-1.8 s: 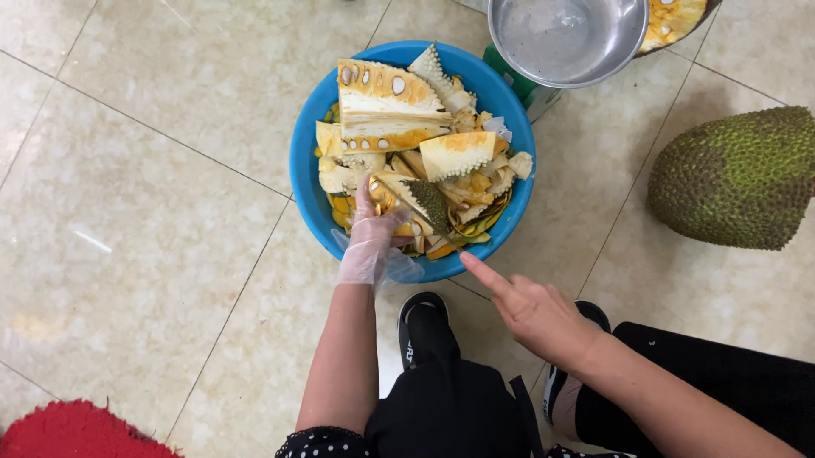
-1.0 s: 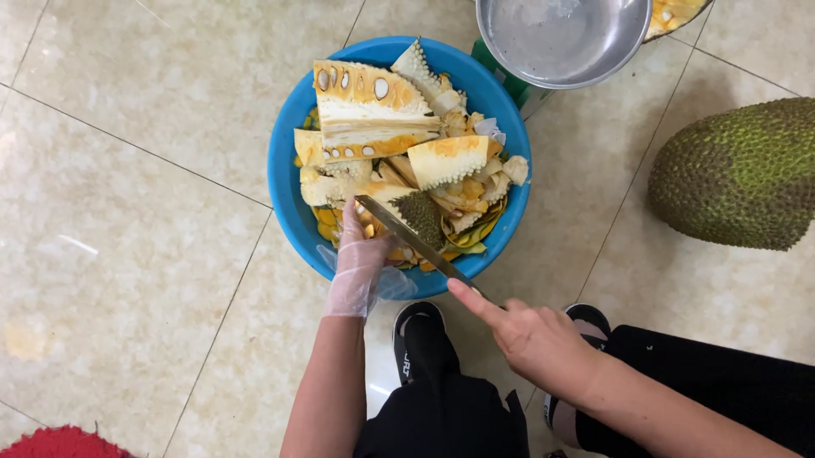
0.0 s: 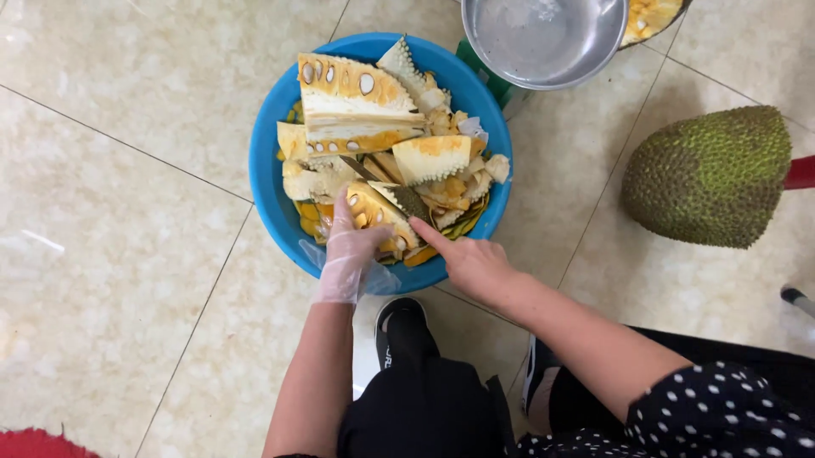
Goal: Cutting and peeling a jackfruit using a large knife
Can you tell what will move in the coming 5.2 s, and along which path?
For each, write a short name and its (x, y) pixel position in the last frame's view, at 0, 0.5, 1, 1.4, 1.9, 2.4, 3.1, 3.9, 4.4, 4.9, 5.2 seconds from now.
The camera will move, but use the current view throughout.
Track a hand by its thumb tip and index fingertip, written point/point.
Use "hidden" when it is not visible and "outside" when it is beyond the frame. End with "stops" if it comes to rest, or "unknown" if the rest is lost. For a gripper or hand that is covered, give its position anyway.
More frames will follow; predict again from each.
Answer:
large knife with wooden handle: (407, 214) (442, 231) (467, 229) (467, 225) (455, 236) (493, 297) (494, 291) (444, 244) (441, 237) (456, 248) (494, 252)
large jackfruit chunk: (385, 219) (385, 218) (383, 222) (383, 228) (367, 232) (389, 239) (394, 240) (388, 242) (387, 240) (380, 248) (369, 256)
left hand: (396, 226)/(351, 185) (398, 235)/(355, 188) (335, 210)/(328, 188) (374, 220)/(364, 191) (344, 246)/(316, 202) (365, 237)/(353, 218) (371, 236)/(347, 219) (365, 222)/(343, 211) (367, 222)/(347, 204) (354, 246)/(338, 217) (321, 265)/(326, 224)
right hand: (454, 254)/(414, 218) (496, 284)/(454, 244) (479, 256)/(454, 215) (481, 257)/(458, 214) (491, 294)/(485, 238) (535, 341)/(558, 331) (528, 334)/(567, 336) (458, 269)/(483, 278) (454, 260)/(480, 271) (490, 282)/(524, 285) (535, 289)/(567, 277)

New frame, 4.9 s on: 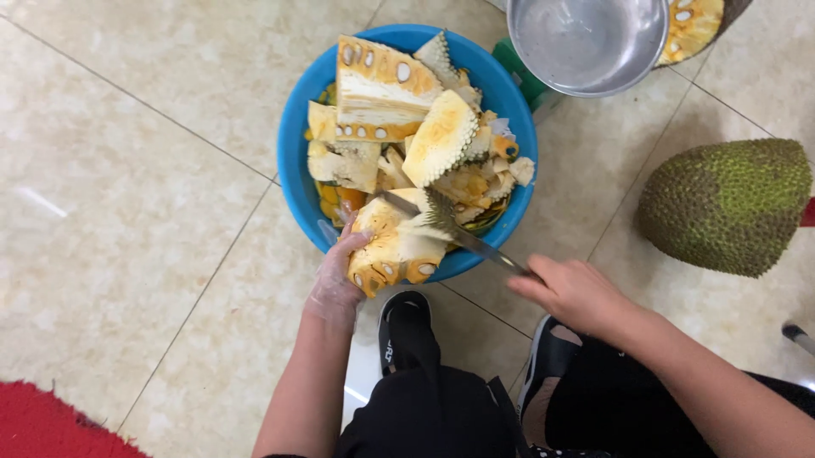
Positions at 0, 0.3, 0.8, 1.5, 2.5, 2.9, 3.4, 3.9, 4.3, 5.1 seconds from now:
large knife with wooden handle: (476, 244) (512, 253) (478, 206) (506, 211) (505, 203) (497, 186) (541, 243) (564, 229) (552, 221) (496, 210)
large jackfruit chunk: (399, 238) (390, 243) (428, 227) (428, 227) (433, 223) (438, 226) (426, 235) (421, 244) (413, 249) (427, 258)
small jackfruit flesh piece: hidden hidden (347, 218) (331, 193) (320, 143) stops
left hand: (376, 232)/(361, 204) (344, 245)/(351, 208) (316, 180)/(358, 175) (305, 149)/(290, 138) (412, 220)/(395, 210) (431, 218)/(417, 211) (397, 229)/(397, 224) (389, 240)/(404, 228) (373, 242)/(397, 221) (391, 242)/(400, 222)
right hand: (507, 280)/(538, 288) (550, 292)/(582, 284) (482, 214)/(501, 231) (514, 255)/(526, 262) (500, 263)/(510, 254) (487, 246)/(493, 236) (632, 275)/(629, 268) (642, 248)/(637, 240) (636, 223)/(628, 224) (573, 215)/(548, 203)

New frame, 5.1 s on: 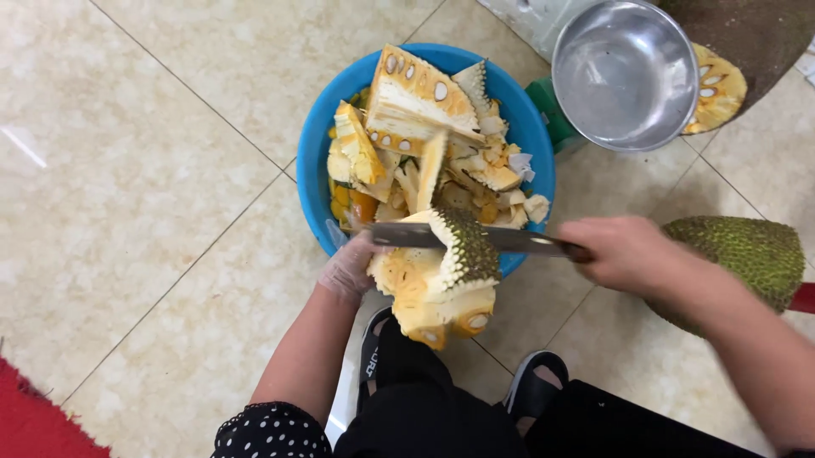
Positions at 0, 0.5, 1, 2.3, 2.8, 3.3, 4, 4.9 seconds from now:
large knife with wooden handle: (509, 240) (521, 233) (554, 227) (547, 233) (582, 278) (526, 265) (564, 255) (493, 208)
large jackfruit chunk: (436, 276) (442, 273) (421, 238) (389, 207) (398, 205) (408, 189) (424, 182) (444, 233)
left hand: (399, 253)/(410, 235) (408, 249)/(419, 230) (375, 234)/(397, 196) (338, 186)/(366, 158) (355, 177)/(370, 164) (365, 177)/(382, 156) (381, 182)/(382, 164) (409, 208)/(403, 177)
right hand: (585, 258)/(562, 242) (596, 264)/(574, 245) (583, 283)/(587, 279) (583, 281)/(572, 280) (650, 333)/(687, 315) (557, 316)/(619, 300) (596, 311)/(660, 299) (522, 259)/(564, 248)

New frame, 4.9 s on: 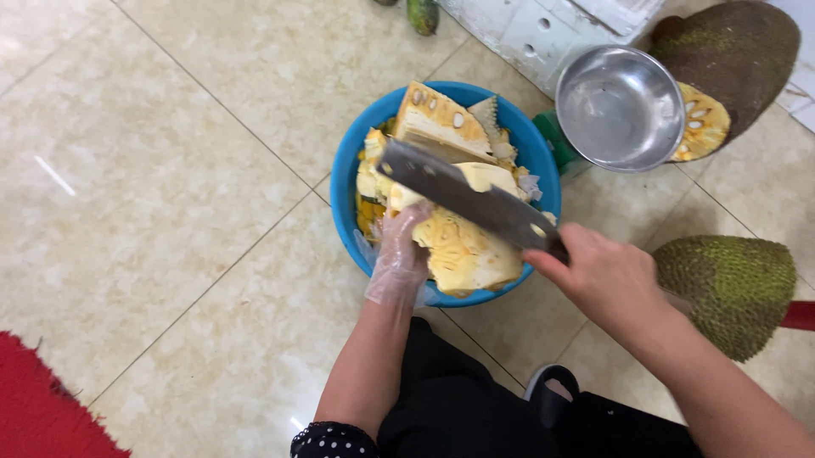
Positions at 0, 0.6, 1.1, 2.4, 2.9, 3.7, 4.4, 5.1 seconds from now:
large knife with wooden handle: (503, 216) (494, 216) (518, 288) (554, 262) (500, 233) (565, 270) (555, 223) (564, 318)
large jackfruit chunk: (461, 234) (427, 214) (422, 199) (418, 240) (425, 259) (416, 266) (428, 243) (421, 228)
left hand: (429, 214)/(424, 189) (440, 210)/(385, 174) (384, 188)/(391, 170) (401, 195)/(431, 195) (408, 207)/(437, 207) (399, 221)/(441, 217) (390, 217)/(418, 203) (379, 206)/(400, 187)
right hand: (530, 260)/(567, 253) (512, 261)/(537, 293) (560, 339)/(577, 329) (594, 300)/(629, 294) (535, 262)/(555, 259) (617, 299)/(645, 301) (581, 240)/(570, 279) (602, 366)/(638, 353)

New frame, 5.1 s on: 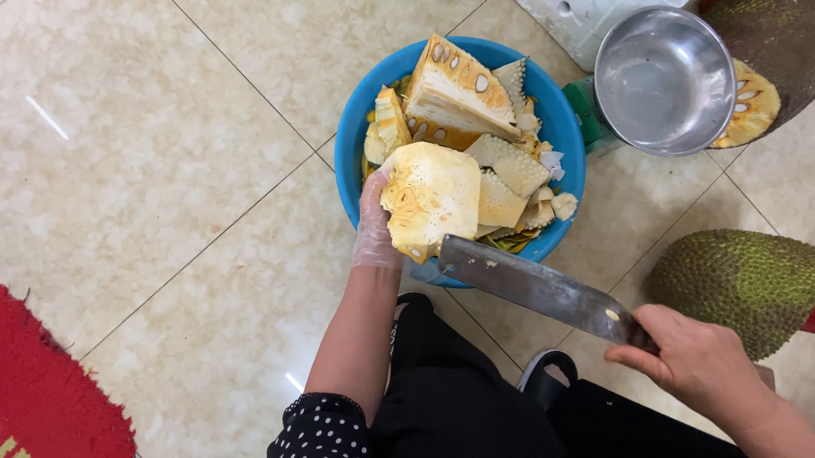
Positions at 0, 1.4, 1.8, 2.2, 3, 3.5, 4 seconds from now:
large knife with wooden handle: (573, 303) (581, 259) (573, 261) (573, 259) (576, 244) (528, 246) (659, 319)
large jackfruit chunk: (430, 198) (451, 167) (461, 203) (459, 202) (459, 219) (420, 179) (541, 220)
left hand: (387, 172)/(411, 152) (468, 168)/(419, 102) (450, 193)/(434, 160) (427, 159)/(429, 145) (454, 225)/(459, 189) (396, 184)/(385, 151) (529, 210)/(515, 169)
right hand: (609, 355)/(648, 344) (585, 281)/(589, 320) (569, 280)/(565, 302) (565, 275)/(566, 302) (548, 270)/(558, 276) (522, 259)/(545, 248) (599, 268)/(584, 220)

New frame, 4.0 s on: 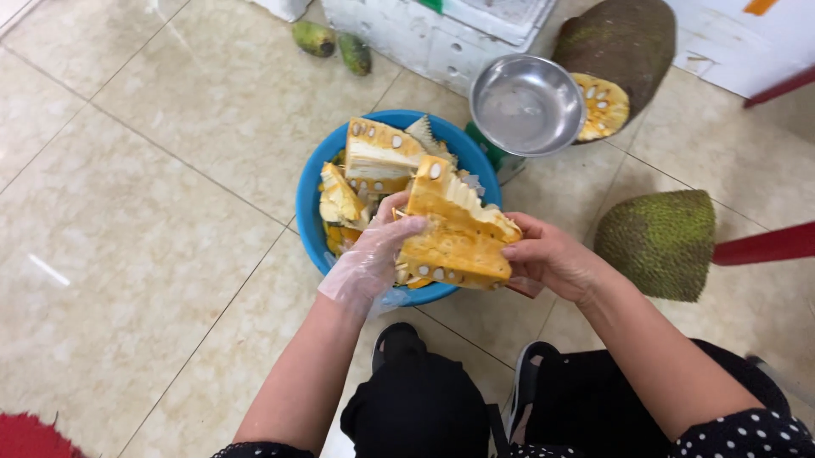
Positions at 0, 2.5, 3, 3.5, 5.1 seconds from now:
large knife with wooden handle: (520, 285) (520, 285) (440, 241) (443, 248) (426, 256)
small jackfruit flesh piece: (337, 195) (337, 195) (337, 187) (333, 178) hidden
left hand: (429, 222)/(420, 197) (278, 159)/(305, 162) (350, 217)/(337, 197) (355, 186)/(317, 178) (379, 197)/(394, 196)

